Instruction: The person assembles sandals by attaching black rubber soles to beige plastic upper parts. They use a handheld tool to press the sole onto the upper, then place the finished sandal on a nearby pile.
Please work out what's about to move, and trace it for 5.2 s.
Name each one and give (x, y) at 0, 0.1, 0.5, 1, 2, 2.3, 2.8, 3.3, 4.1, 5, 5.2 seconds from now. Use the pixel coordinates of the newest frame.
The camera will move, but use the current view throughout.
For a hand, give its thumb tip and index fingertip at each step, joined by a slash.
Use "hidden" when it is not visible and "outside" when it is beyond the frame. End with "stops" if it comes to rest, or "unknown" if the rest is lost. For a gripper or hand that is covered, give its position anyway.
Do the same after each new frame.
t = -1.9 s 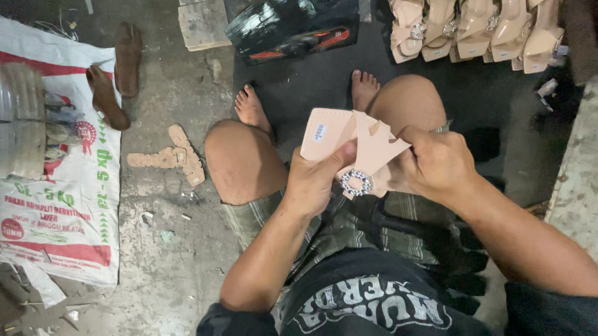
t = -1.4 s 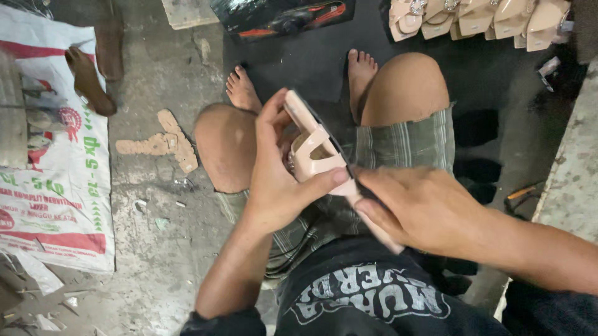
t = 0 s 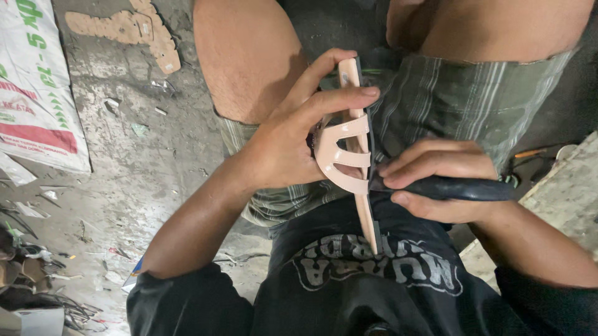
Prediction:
beige sandal with rhinestone buckle: (355, 154) (354, 154) (356, 152) (358, 146) (375, 129) (379, 126) (383, 137) (392, 156) (378, 179) (377, 196) (380, 193)
black-handled hammer tool: (444, 189) (443, 185) (455, 171) (458, 153) (518, 99) (495, 137) (522, 151) (573, 141) (466, 205) (458, 200) (466, 193)
left hand: (363, 176)/(367, 100) (362, 177)/(364, 103) (362, 159)/(369, 96) (354, 180)/(350, 39) (382, 122)/(377, 18) (387, 147)/(393, 67) (394, 154)/(401, 101) (419, 135)/(424, 111) (382, 219)/(413, 165) (383, 219)/(405, 186) (391, 219)/(409, 165)
right hand: (394, 198)/(391, 183) (392, 193)/(389, 177) (399, 180)/(397, 163) (399, 163)/(399, 147) (430, 131)/(427, 107) (429, 153)/(430, 129) (435, 167)/(434, 147) (467, 158)/(467, 133) (414, 220)/(414, 210) (417, 221)/(412, 209) (415, 219)/(406, 202)

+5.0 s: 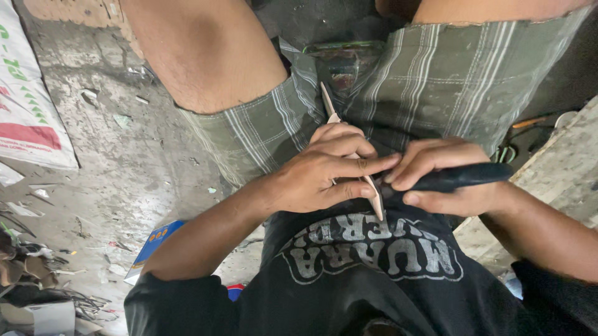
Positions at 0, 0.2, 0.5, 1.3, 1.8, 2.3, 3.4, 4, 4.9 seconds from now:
beige sandal with rhinestone buckle: (364, 177) (367, 174) (369, 142) (356, 139) (350, 127) (352, 131) (366, 159) (380, 154) (356, 96)
black-handled hammer tool: (450, 177) (458, 170) (451, 185) (456, 194) (450, 196) (453, 194) (476, 210) (482, 212) (450, 157)
left hand: (371, 202)/(394, 165) (380, 201)/(397, 142) (392, 174)/(357, 82) (372, 212)/(370, 119) (365, 217)/(366, 143) (364, 215)/(371, 150) (365, 204)/(384, 147) (377, 208)/(391, 112) (381, 105)/outside
right hand: (408, 201)/(403, 189) (404, 200)/(395, 182) (399, 186)/(408, 151) (401, 214)/(397, 199) (395, 218)/(393, 202) (393, 216)/(391, 200) (420, 236)/(416, 219) (423, 230)/(420, 214) (455, 181)/(436, 141)

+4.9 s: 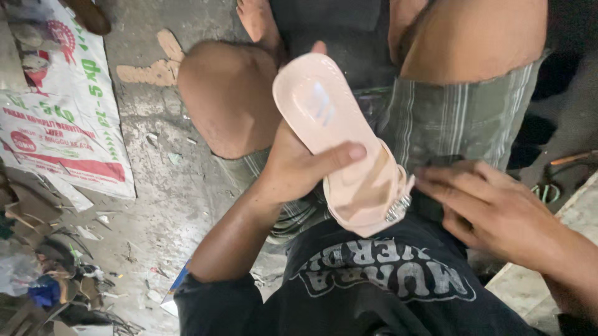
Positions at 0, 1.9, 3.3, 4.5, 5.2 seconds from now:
black-handled hammer tool: (439, 191) (481, 177) stops
black rubber sole: hidden hidden outside outside (424, 69)
left hand: (360, 150)/(324, 63) outside outside outside (376, 66)/(373, 57)
right hand: (442, 212)/(419, 177) outside outside unknown

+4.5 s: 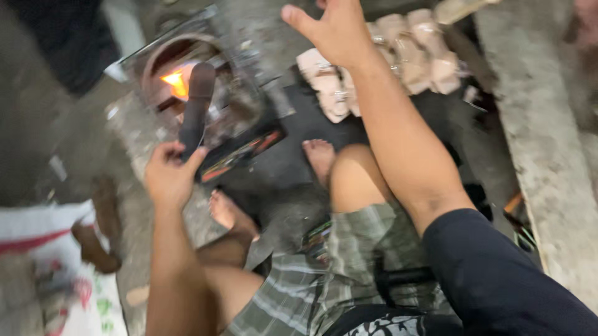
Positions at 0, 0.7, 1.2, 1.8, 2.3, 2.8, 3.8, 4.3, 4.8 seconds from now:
black rubber sole: (196, 110) (311, 235) (311, 235) (311, 235) (311, 235) (311, 235) (311, 235) (358, 237) (465, 215)
beige strappy sandal upper: hidden hidden hidden (218, 105) (173, 71) (165, 96) (266, 226) (319, 288) (319, 301)
left hand: (202, 150)/(183, 149) (302, 228)/(299, 222) (297, 164)/(280, 141) (211, 106)/(210, 85) (269, 155)/(252, 145) (271, 151)/(249, 141) (244, 212)/(231, 186) (301, 276)/(285, 239) (289, 299)/(279, 261)
right hand: (287, 15)/outside (435, 16)/(436, 10) unknown

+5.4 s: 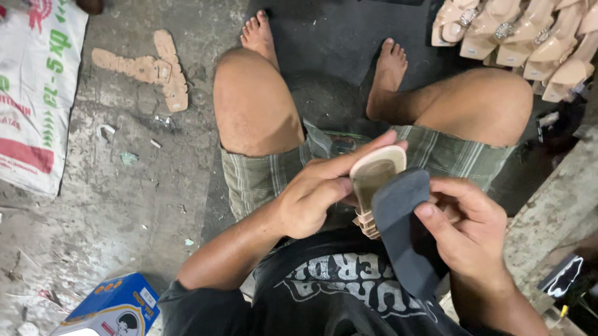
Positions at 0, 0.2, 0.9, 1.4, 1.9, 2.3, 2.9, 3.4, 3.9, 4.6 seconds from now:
black rubber sole: (409, 229) (395, 216) (394, 219) (383, 222) (380, 188) (429, 189) (446, 190) (434, 191) (425, 199) (408, 193)
beige strappy sandal upper: (374, 185) (364, 194) (367, 197) (355, 178) (383, 160) (402, 161) (425, 148) (421, 164) (419, 175) (404, 164)
left hand: (342, 187)/(387, 132) (348, 191)/(386, 139) (368, 204)/(391, 150) (374, 205)/(379, 159) (305, 154)/(305, 122) (369, 238)/(368, 197) (413, 196)/(400, 126) (406, 185)/(411, 151) (396, 188)/(402, 166) (364, 164)/(371, 147)
right hand: (421, 208)/(428, 186) (415, 197)/(423, 178) (410, 203)/(419, 184) (391, 215)/(397, 188) (431, 250)/(440, 222) (470, 164)/(487, 160) (471, 164)/(505, 151) (457, 169)/(471, 159) (441, 196)/(465, 182) (439, 192)/(441, 162)

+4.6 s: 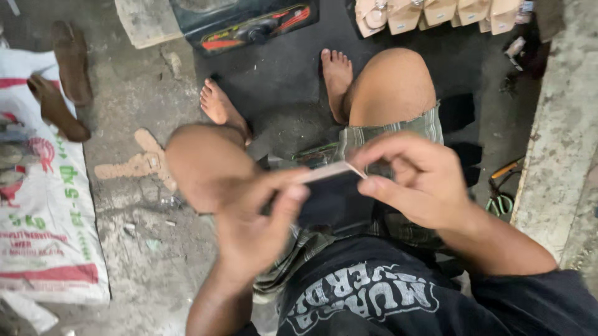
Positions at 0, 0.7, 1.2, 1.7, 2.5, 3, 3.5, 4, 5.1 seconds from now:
black rubber sole: (335, 198) (309, 161) (331, 161) (349, 159) (365, 150) (441, 184) (373, 173) (359, 165) (354, 164)
beige strappy sandal upper: (329, 172) (321, 181) (361, 176) (361, 175) (364, 163) (422, 221) (352, 238) (336, 238) (340, 209)
left hand: (295, 186)/(295, 169) (342, 184)/(347, 156) (346, 184)/(352, 158) (350, 180)/(353, 162) (347, 168)/(347, 153) (423, 243)/(423, 211) (349, 249)/(329, 213) (346, 235)/(323, 216) (348, 216)/(328, 197)
right hand: (368, 184)/(361, 156) (361, 182)/(362, 162) (384, 184)/(385, 162) (403, 183)/(401, 166) (426, 161)/(414, 153) (496, 298)/(480, 241) (382, 258)/(363, 222) (342, 234)/(328, 200) (371, 201)/(368, 187)

